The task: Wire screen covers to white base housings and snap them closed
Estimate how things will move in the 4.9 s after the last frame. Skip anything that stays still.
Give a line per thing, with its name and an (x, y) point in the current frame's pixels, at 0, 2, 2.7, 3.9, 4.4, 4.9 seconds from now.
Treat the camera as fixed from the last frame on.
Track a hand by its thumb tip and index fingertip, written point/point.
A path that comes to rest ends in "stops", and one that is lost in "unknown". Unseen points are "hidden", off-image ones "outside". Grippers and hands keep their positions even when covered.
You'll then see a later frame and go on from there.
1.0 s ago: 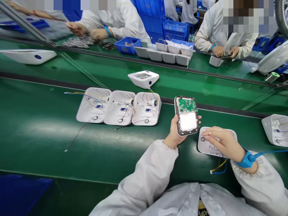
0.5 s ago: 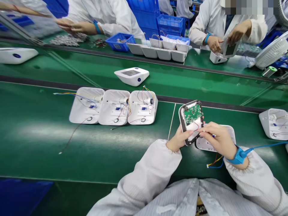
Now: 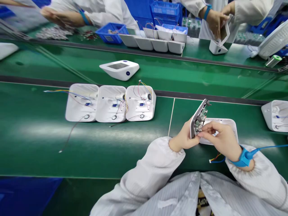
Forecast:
white screen cover with green circuit board: (199, 119) (203, 125) (195, 122) (198, 125) (198, 124) (200, 126)
right hand: (198, 132)/(199, 132) (203, 131)/(205, 122) (215, 158)/(215, 158) (208, 125)/(206, 129) (207, 123)/(207, 127) (207, 125)/(211, 121)

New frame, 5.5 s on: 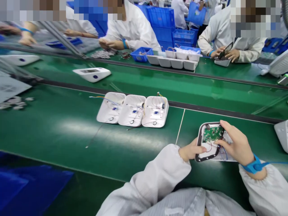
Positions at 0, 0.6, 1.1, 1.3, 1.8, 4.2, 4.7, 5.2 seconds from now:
white screen cover with green circuit board: (210, 141) (215, 141) (210, 140) (208, 140) (206, 133) (200, 135) (203, 137) (206, 136)
white base housing with wires: (224, 147) (224, 147) (224, 147) (224, 147) (230, 147) (221, 154) stops
left hand: (208, 151)/(213, 140) (205, 149)/(216, 135) (209, 146)/(209, 132) (209, 168)/(207, 130) (204, 149)/(204, 124) (199, 155)/(202, 135) (201, 155)/(202, 136) (204, 154)/(208, 135)
right hand: (215, 140)/(219, 122) (218, 142)/(227, 128) (216, 144)/(211, 146) (202, 150)/(201, 151) (224, 135)/(232, 133) (210, 137)/(210, 141) (212, 139)/(212, 144) (209, 138)/(211, 141)

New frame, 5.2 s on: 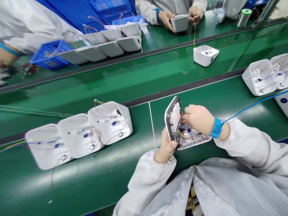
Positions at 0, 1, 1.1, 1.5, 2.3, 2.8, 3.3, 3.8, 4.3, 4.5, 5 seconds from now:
white screen cover with green circuit board: (174, 122) (176, 124) (177, 124) (178, 124) (182, 125) (180, 125) (181, 126) (192, 133) (196, 131) (198, 129) (192, 121)
white base housing with wires: (193, 131) (193, 131) (193, 131) (193, 131) (193, 131) (193, 131) (193, 131) (199, 132) (199, 134) (200, 132) (192, 125)
left hand: (174, 143)/(178, 119) (176, 145)/(179, 116) (177, 146)/(178, 116) (180, 147)/(179, 114) (183, 151)/(181, 116) (183, 150)/(181, 116) (183, 152)/(180, 120) (191, 149)/(191, 127) (195, 150)/(195, 125) (202, 153)/(196, 118) (200, 131)/(180, 111)
right hand: (182, 120)/(187, 121) (183, 132)/(184, 132) (185, 133)/(183, 133) (189, 129)/(185, 131) (192, 130)/(193, 131) (192, 128)/(186, 132) (188, 126)/(191, 128) (192, 122)/(189, 120) (203, 106)/(196, 110) (206, 106)/(197, 108) (199, 127)/(198, 107)

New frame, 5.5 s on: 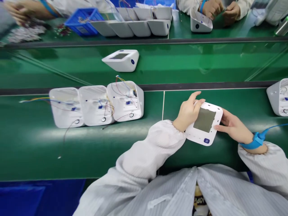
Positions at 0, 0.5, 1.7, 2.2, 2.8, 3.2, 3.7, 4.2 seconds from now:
white screen cover with green circuit board: (204, 122) (212, 121) (213, 124) (214, 125) (214, 126) (216, 128) (216, 127) (220, 131)
white base housing with wires: (205, 124) (212, 125) (212, 127) (211, 129) (211, 129) (213, 132) (214, 130) (219, 135)
left hand: (202, 100)/(201, 93) (207, 102)/(200, 94) (213, 139)/(213, 113) (215, 137)/(214, 112) (214, 137)/(214, 113) (214, 139)/(212, 113) (216, 140)/(213, 113) (215, 144)/(215, 116)
right hand: (213, 127)/(211, 108) (219, 100)/(219, 107) (202, 137)/(198, 118) (203, 136)/(199, 116) (203, 136)/(198, 117) (202, 129)/(198, 108) (201, 127)/(196, 105) unknown

